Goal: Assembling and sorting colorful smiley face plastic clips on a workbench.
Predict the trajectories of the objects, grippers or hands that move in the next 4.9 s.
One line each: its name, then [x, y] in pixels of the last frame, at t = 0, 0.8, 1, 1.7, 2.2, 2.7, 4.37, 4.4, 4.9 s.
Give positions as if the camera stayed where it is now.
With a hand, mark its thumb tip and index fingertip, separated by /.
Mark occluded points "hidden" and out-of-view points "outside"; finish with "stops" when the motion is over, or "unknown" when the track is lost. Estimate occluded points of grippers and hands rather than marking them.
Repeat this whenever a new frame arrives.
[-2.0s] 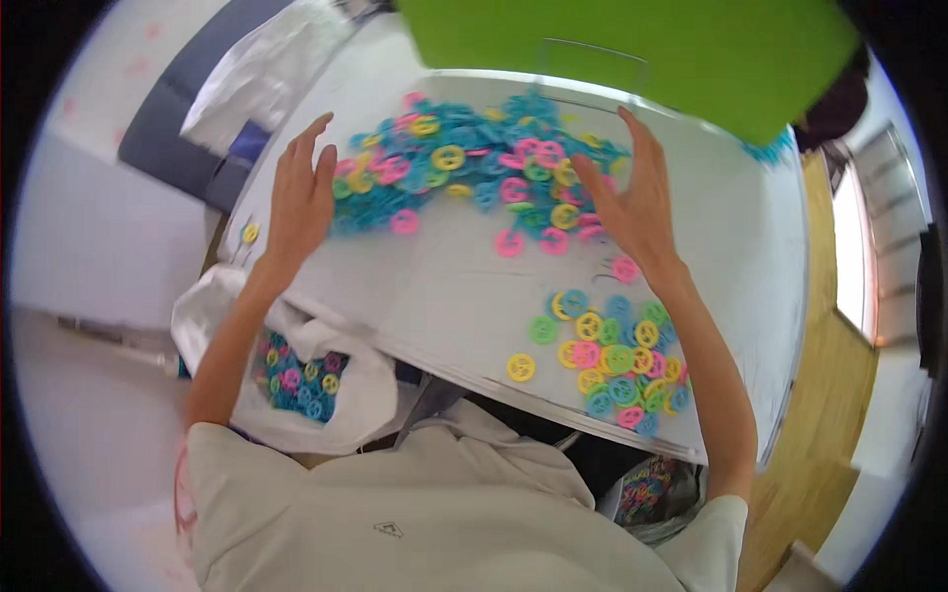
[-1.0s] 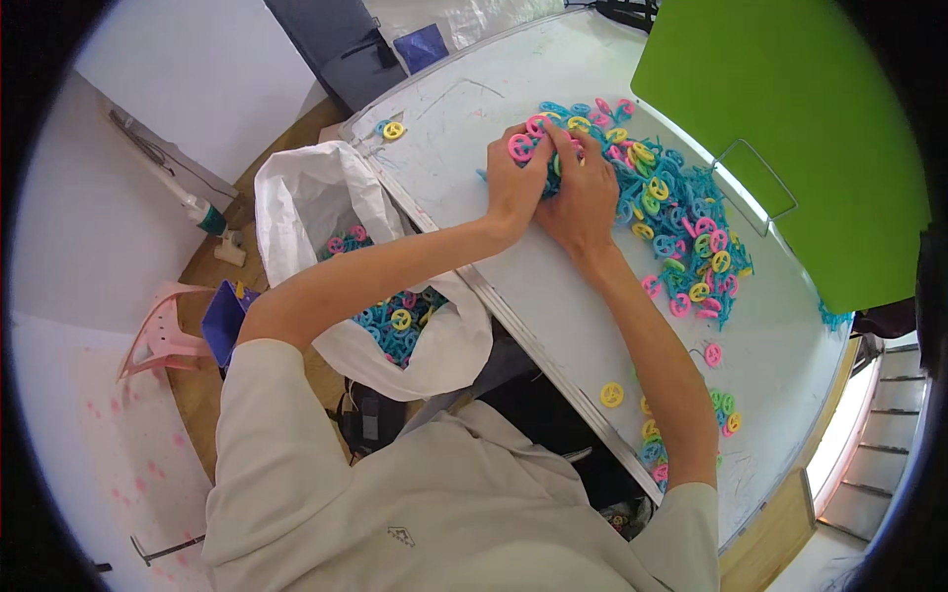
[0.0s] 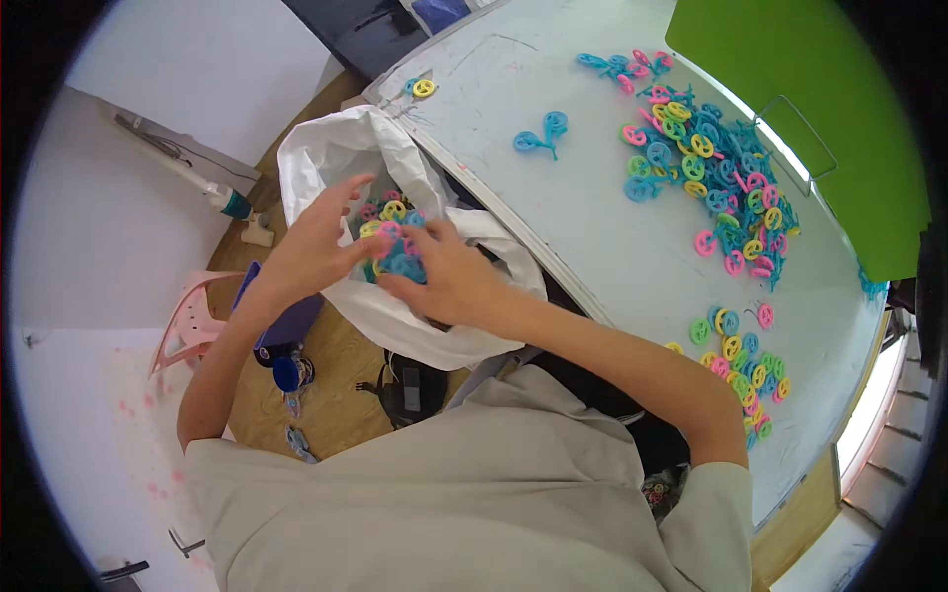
large bunch of colorful toy bicycles: [718, 170] [718, 170] [730, 187] [718, 173] [737, 160] [679, 84] [405, 249] [405, 249] hidden
blue-wheeled toy bicycle: [541, 138] [755, 124] [814, 199] hidden hidden hidden hidden hidden hidden
white woven sack: [400, 244] [400, 244] [400, 244] [400, 244] [400, 244] [400, 244] [400, 244] [400, 244] [387, 260]
left hand: [377, 234]/[368, 182] [635, 107]/[610, 58] [712, 135]/[681, 78] [734, 137]/[701, 107] [758, 143]/[734, 115] [684, 71]/[653, 19] [370, 218]/[382, 207] [385, 222]/[397, 205] [360, 287]/[366, 225]
right hand: [396, 291]/[411, 224] [745, 133]/[739, 116] [811, 189]/[805, 178] [761, 146]/[760, 149] [773, 148]/[767, 151] [712, 78]/[715, 84] [464, 270]/[448, 249] [469, 254]/[458, 232] [479, 217]/[509, 214]

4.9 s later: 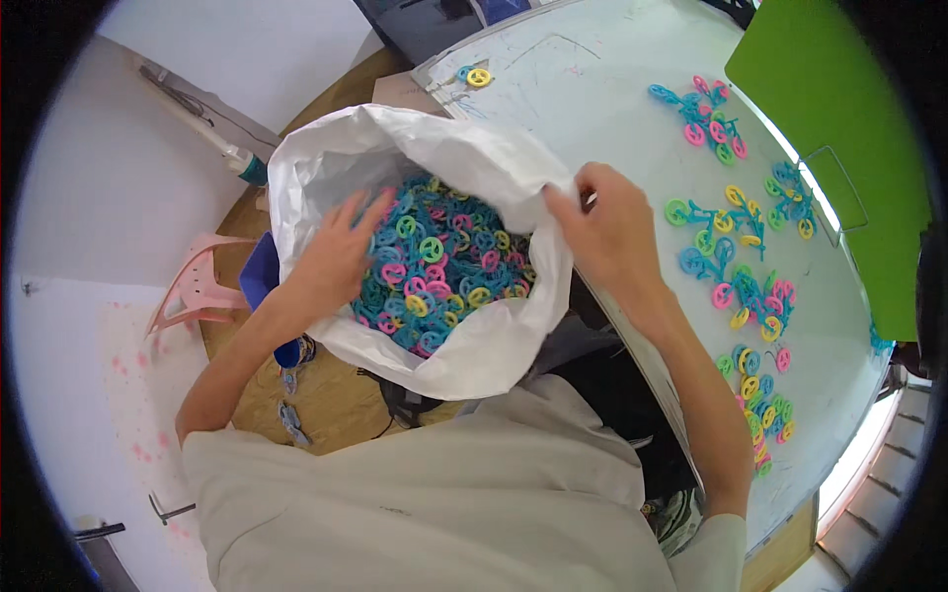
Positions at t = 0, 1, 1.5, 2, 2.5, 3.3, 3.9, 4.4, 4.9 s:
small bunch of colorful toy bicycles: [736, 263] [736, 263] [752, 270] [774, 160] [430, 230] hidden hidden hidden hidden
bunch of pink-wheeled toy bicycles: [705, 115] [705, 115] [705, 115] [705, 115] [705, 115] [716, 135] [695, 70] [418, 207] hidden
bunch of green and yellow-wheeled toy bicycles: [789, 200] [789, 200] [789, 200] [789, 200] [789, 200] [791, 199] [779, 185] [539, 133] hidden
yellow-wheeled toy bicycle: hidden hidden hidden [713, 224] [713, 224] [823, 193] [785, 179] [555, 111] hidden
white woven sack: [422, 252] [456, 237] stops
left hand: [386, 275]/[402, 211] [665, 278]/[752, 225] [734, 274]/[763, 249] [729, 164]/[764, 121] [411, 225]/[464, 177] [728, 161]/[726, 134] [727, 70]/[708, 80] [418, 195]/[421, 176] [420, 182]/[434, 171]
right hand: [531, 223]/[562, 224] [753, 321]/[799, 253] [751, 293]/[768, 264] [761, 187]/[769, 178] [431, 286]/[442, 239] [812, 197]/[821, 192] [777, 187]/[791, 173] [557, 163]/[577, 124] [761, 147]/[772, 134]

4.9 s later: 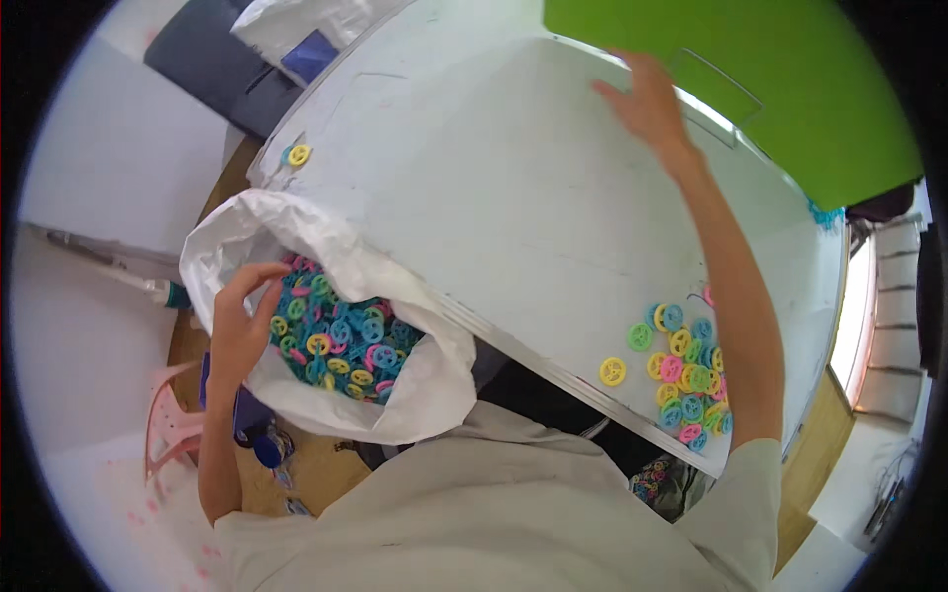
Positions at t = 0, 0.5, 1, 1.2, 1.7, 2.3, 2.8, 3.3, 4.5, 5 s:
green divider board: [755, 74] [755, 74] [755, 74] [755, 74] [735, 32] [634, 0] [637, 26] [639, 11] [615, 10] [629, 17]
pile of teal plastic frames: hidden hidden [845, 222] [845, 222] [845, 222] [845, 222] [826, 197] [821, 205] [793, 273] [788, 306]
left hand: [275, 285]/[283, 270] [249, 276]/[256, 269] [364, 96]/[359, 62] outside outside outside outside outside outside outside
right hand: [599, 88]/[608, 69] [326, 296]/[323, 277] [859, 228]/[857, 219] [871, 220]/[871, 218] [835, 188]/[839, 181] [845, 135]/[852, 137] [808, 123]/[818, 115] [812, 150]/[829, 146] [821, 255]/[847, 265] [823, 297]/[841, 304]

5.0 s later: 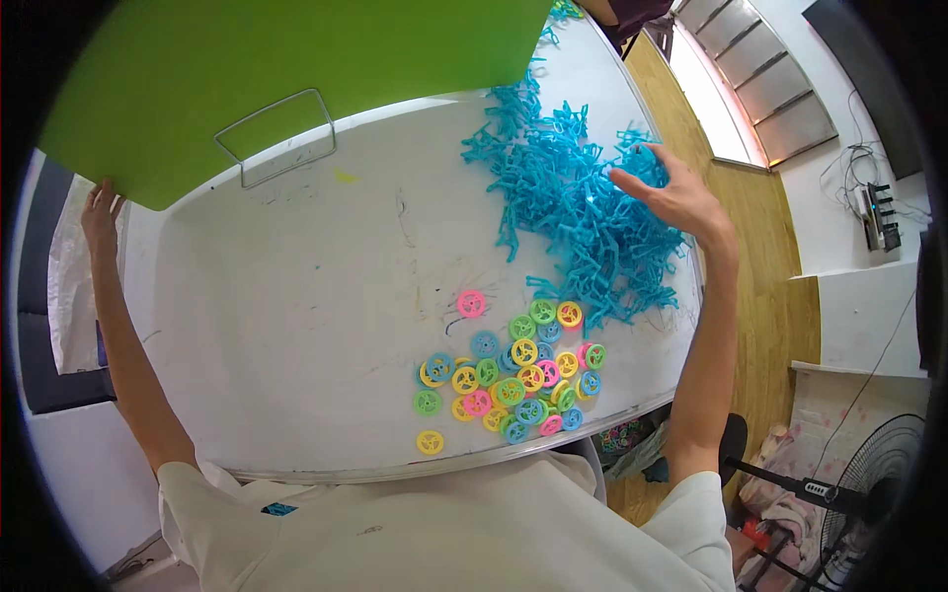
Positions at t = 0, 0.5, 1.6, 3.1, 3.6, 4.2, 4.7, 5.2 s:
green divider board: [274, 67] [285, 70] [279, 60] [287, 63] [282, 53] [348, 23] [354, 21] [352, 44]
left hand: [99, 188]/[104, 186] [97, 190]/[102, 185] [97, 188]/[103, 181] [92, 207]/[96, 204] [106, 179]/[109, 178] [153, 106]/[156, 107] [159, 102]/[161, 101] [151, 121]/[156, 121]
right hand: [613, 172]/[653, 144] [618, 62]/[614, 68] [559, 107]/[554, 82] [505, 63]/[500, 43] [565, 111]/[554, 100] [556, 105]/[553, 98] [599, 33]/[618, 15] [620, 26]/[614, 26]

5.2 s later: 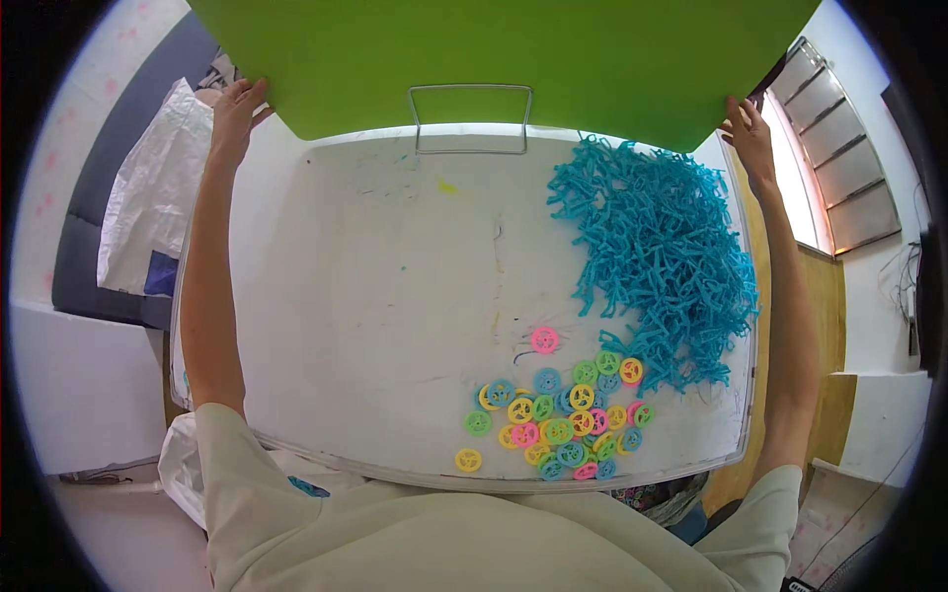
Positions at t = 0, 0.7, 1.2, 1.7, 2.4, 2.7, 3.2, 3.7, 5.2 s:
green divider board: [489, 62] [489, 80] [487, 165] stops
pile of teal plastic frames: [662, 249] [662, 249] [662, 249] [663, 268] [664, 289] stops
pile of colorful plastic wheels: [566, 420] [566, 420] [566, 420] [566, 420] [566, 420] [536, 408] [470, 385] [483, 378] [480, 380]
left hand: [260, 79]/[266, 80] [247, 98]/[254, 96] [254, 103]/[234, 97] [640, 207]/[632, 174] [578, 421]/[611, 399] [531, 462]/[577, 435] [560, 449]/[599, 415] [517, 431]/[548, 400] [552, 286]/[552, 264]
right hand: [726, 96]/[720, 94] [734, 106]/[724, 105] [716, 163]/[706, 160] [708, 184]/[702, 178] [750, 353]/[746, 342] [551, 493]/[572, 456] [587, 470]/[627, 437] [535, 467]/[565, 426] [616, 281]/[611, 266]

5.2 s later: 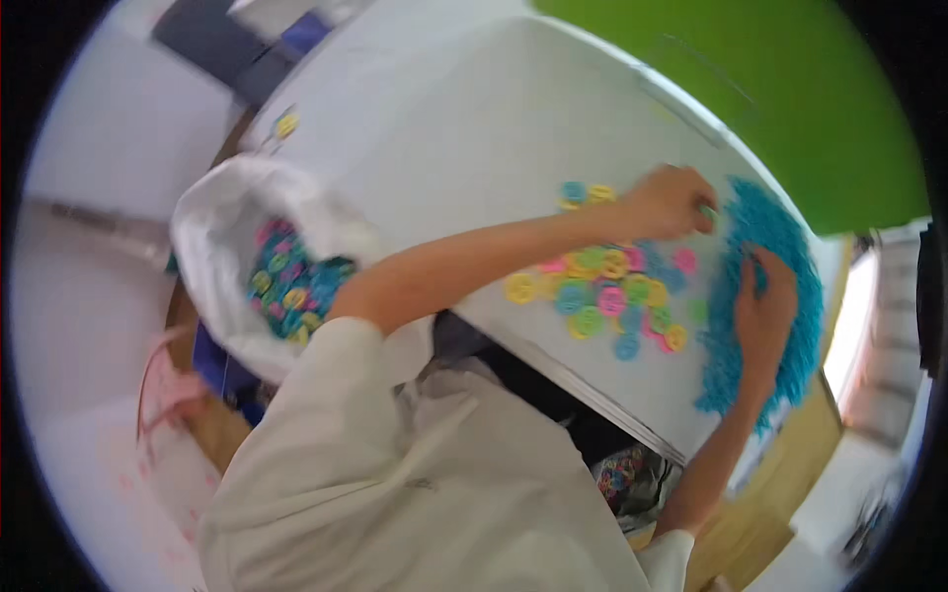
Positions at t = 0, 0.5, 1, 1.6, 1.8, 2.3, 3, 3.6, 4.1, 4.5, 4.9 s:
green plastic wheel: [707, 213] [710, 221] [706, 231] [701, 232] [695, 230] [712, 232] [706, 233] [713, 234] [759, 299] hidden hidden
teal plastic bicycle frame: hidden [730, 258] [725, 256] [724, 263] [716, 264] [726, 256] [717, 258] [738, 256] [770, 281] [755, 279] [736, 255]
green plastic wheel: [698, 312] [698, 312] [698, 312] [698, 312] [698, 312] [698, 312] [698, 312] [698, 312] [699, 308] [717, 236] [714, 233]
left hand: [710, 238]/[715, 223] [708, 217]/[712, 213] [705, 223]/[707, 226] [701, 224]/[700, 236] [695, 225]/[697, 234] [701, 227]/[712, 221] [692, 228]/[702, 224] [715, 239]/[720, 226] [695, 308]/[711, 294] [714, 233]/[713, 229] [712, 224]/[706, 224]
right hand: [754, 268]/[754, 255] [745, 254]/[725, 235] [717, 253]/[712, 246] [714, 268]/[718, 251] [711, 267]/[715, 251] [726, 251]/[718, 242] [720, 250]/[707, 243] [732, 251]/[736, 238] [789, 264]/[776, 250] [746, 253]/[746, 252] [726, 252]/[732, 242]

